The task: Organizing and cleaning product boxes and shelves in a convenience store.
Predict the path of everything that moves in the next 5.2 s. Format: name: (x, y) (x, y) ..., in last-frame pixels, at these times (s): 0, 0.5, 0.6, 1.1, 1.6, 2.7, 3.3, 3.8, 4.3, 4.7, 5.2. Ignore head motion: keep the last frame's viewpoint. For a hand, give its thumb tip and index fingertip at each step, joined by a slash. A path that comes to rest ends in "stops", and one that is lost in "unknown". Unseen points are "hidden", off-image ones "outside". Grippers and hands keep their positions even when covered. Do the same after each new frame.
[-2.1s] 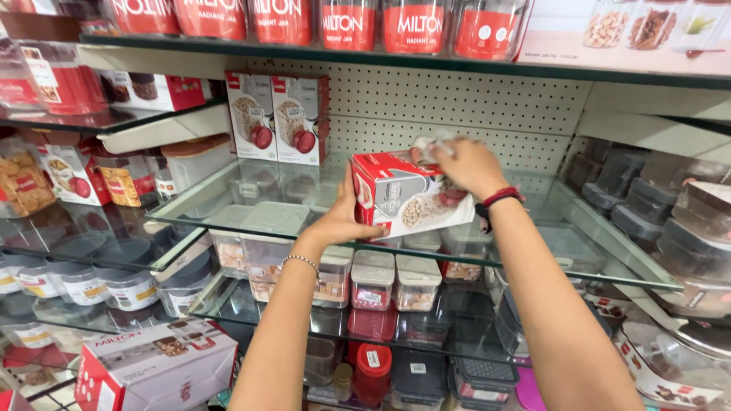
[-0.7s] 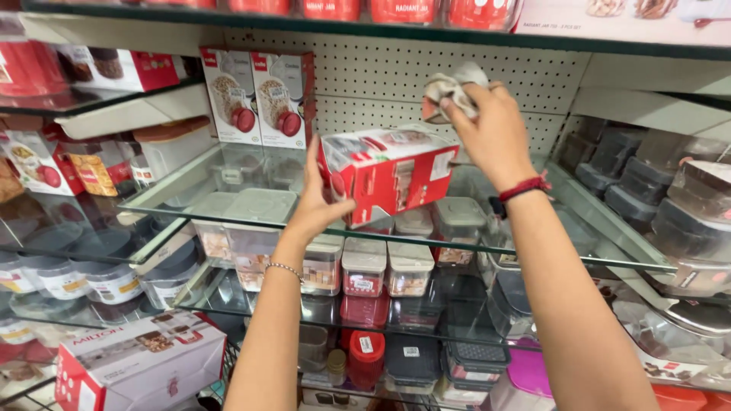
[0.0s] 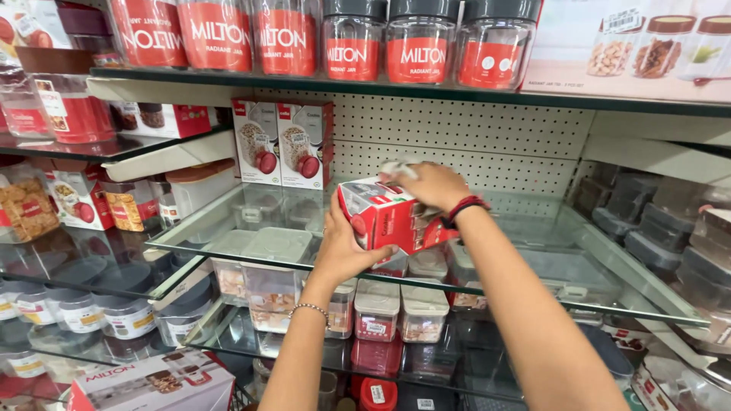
off-white cleaning cloth: (402, 174) (414, 167) (401, 191) (395, 219) (454, 237) (378, 182) (363, 167) (345, 170) (350, 198) (333, 208) (143, 299)
red and white Cello jar box: (394, 215) (397, 230) (396, 231) (393, 212) (402, 208) (357, 159) (347, 142) (346, 143) (357, 142) stops
left hand: (393, 252)/(333, 188) (389, 236)/(368, 188) (386, 232)/(365, 188) (353, 209)/(367, 192) (388, 260)/(363, 198) (338, 196)/(312, 188) (341, 198)/(335, 170) (340, 197)/(335, 188) (340, 209)/(333, 198) (332, 233)/(320, 216) (106, 353)/(74, 298)
right hand: (394, 178)/(405, 178) (416, 182)/(413, 164) (408, 221)/(399, 196) (400, 254)/(389, 225) (450, 202)/(433, 211) (367, 203)/(386, 174) (366, 184)/(377, 163) (365, 185)/(347, 169) (351, 199)/(357, 194) (340, 229)/(339, 212) (140, 280)/(146, 284)

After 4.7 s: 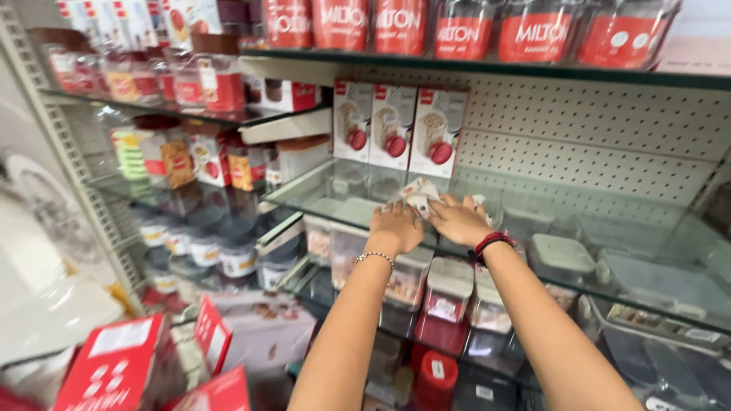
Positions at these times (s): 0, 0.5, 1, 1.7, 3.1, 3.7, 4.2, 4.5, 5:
off-white cleaning cloth: (423, 196) (257, 256) outside (306, 267) (479, 168) (577, 156) (622, 168) (639, 156) (459, 183)
red and white Cello jar box: hidden outside outside (216, 287) (552, 215) (538, 203) (545, 194) (537, 206) (553, 217)
left hand: (418, 221)/(407, 203) (231, 295)/(212, 246) outside (145, 292)/(105, 268) (522, 232)/(473, 165) (516, 225)/(472, 162) (495, 191)/(469, 166) (503, 216)/(466, 166) (521, 239)/(493, 187)
right hand: (428, 218)/(427, 201) (257, 239)/(259, 244) outside (244, 270)/(237, 214) (486, 176)/(475, 153) (578, 161)/(589, 150) (617, 177)/(639, 165) (635, 162)/(655, 154) (468, 181)/(460, 173)

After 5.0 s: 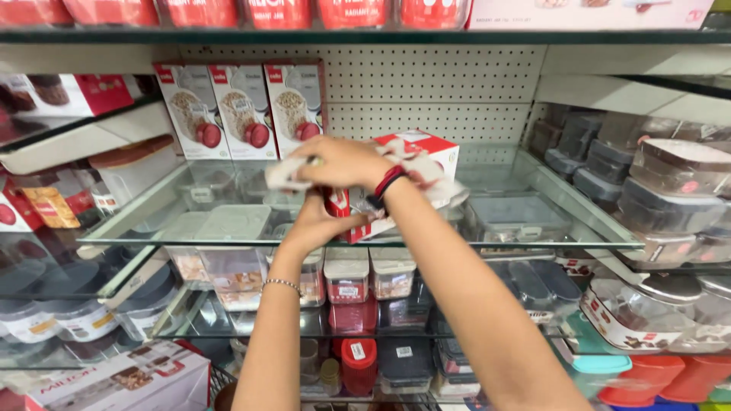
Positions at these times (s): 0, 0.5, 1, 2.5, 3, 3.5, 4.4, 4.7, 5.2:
off-white cleaning cloth: (292, 174) (389, 122) (423, 113) (345, 133) (413, 119) (450, 210) (385, 168) (398, 145) (432, 164)
red and white Cello jar box: (394, 188) (377, 186) (384, 173) (380, 190) (374, 185) (372, 183) (363, 169) (368, 163) (378, 156)
left hand: (367, 220)/(334, 170) (369, 217)/(316, 158) (362, 210)/(318, 150) (367, 216)/(322, 167) (361, 216)/(316, 166) (350, 202)/(298, 153) (335, 162)/(342, 161) (348, 143)/(342, 141) (400, 203)/(346, 168)
right hand: (299, 170)/(293, 161) (392, 130)/(399, 116) (421, 128)/(441, 109) (362, 141)/(360, 139) (418, 121)/(436, 121) (435, 165)/(422, 179) (390, 192)/(392, 157) (394, 186)/(395, 158) (432, 145)/(451, 124)

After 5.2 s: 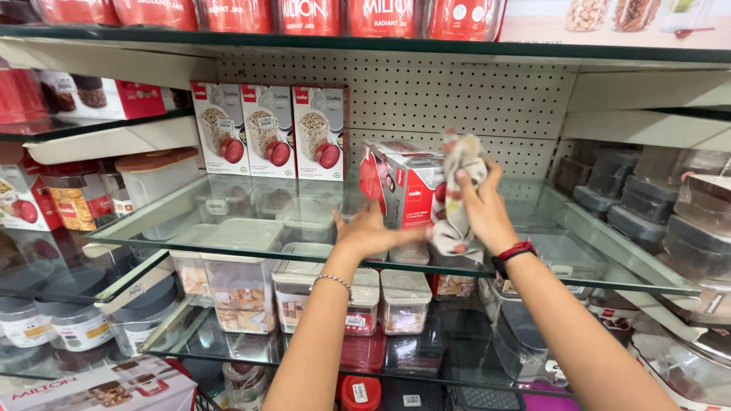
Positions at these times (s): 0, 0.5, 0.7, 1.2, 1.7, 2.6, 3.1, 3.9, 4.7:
off-white cleaning cloth: (459, 196) (489, 180) (491, 181) (497, 153) (436, 190) (407, 186) (389, 181) (379, 173) (376, 170)
red and white Cello jar box: (404, 185) (435, 142) (433, 143) (427, 147) (402, 133) (381, 135) (369, 132) stops
left hand: (425, 233)/(371, 196) (419, 209)/(400, 180) (413, 206)/(390, 153) (410, 194)/(388, 137) (400, 192)/(376, 170) (378, 199)/(373, 173) (372, 192)/(360, 175) (370, 194)/(355, 168) (373, 192)/(348, 159)
right hand: (460, 177)/(480, 158) (512, 149)/(507, 136) (519, 151)/(504, 134) (486, 161)/(538, 124) (428, 197)/(442, 157) (401, 189)/(424, 145) (390, 191)/(388, 145) (388, 186)/(383, 148) (381, 191)/(383, 153)

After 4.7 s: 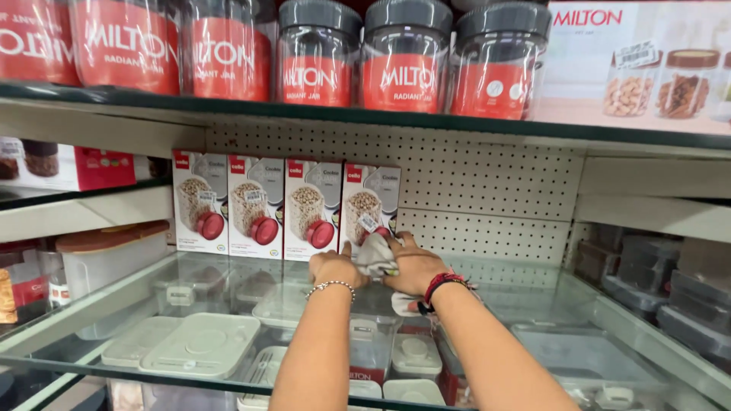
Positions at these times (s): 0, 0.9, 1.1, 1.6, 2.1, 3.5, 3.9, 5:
off-white cleaning cloth: (379, 258) (403, 278) (401, 284) (397, 301) outside outside (15, 401) (473, 282)
red and white Milton jar set box: outside outside outside outside outside outside (73, 332) (460, 285)
left hand: (375, 282)/(346, 241) (385, 271)/(374, 234) (377, 282)/(376, 246) (359, 295)/(368, 281) outside outside outside (461, 343)/(396, 248)
right hand: (386, 283)/(386, 238) (423, 232)/(438, 230) (407, 245)/(420, 270) (402, 311)/(386, 300) outside outside outside/(86, 390) (455, 216)/(452, 208)

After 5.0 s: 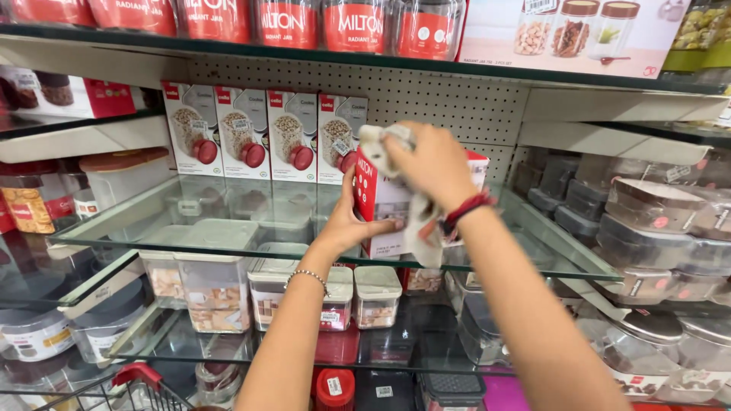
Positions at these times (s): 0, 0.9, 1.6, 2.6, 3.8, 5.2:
off-white cleaning cloth: (402, 183) (420, 150) (451, 217) (442, 196) (463, 205) (425, 228)
red and white Milton jar set box: (417, 200) (397, 175) (392, 195) (418, 172) (401, 186) (415, 154)
left hand: (396, 228)/(353, 163) (369, 170)/(354, 157) (365, 177)/(360, 173) (375, 186)/(383, 184) (393, 198)/(337, 152) (394, 203)/(390, 180)
right hand: (387, 133)/(390, 128) (402, 179)/(414, 138) (453, 181)/(469, 169) (446, 177)/(459, 160) (470, 161)/(486, 151) (439, 200)/(431, 163)

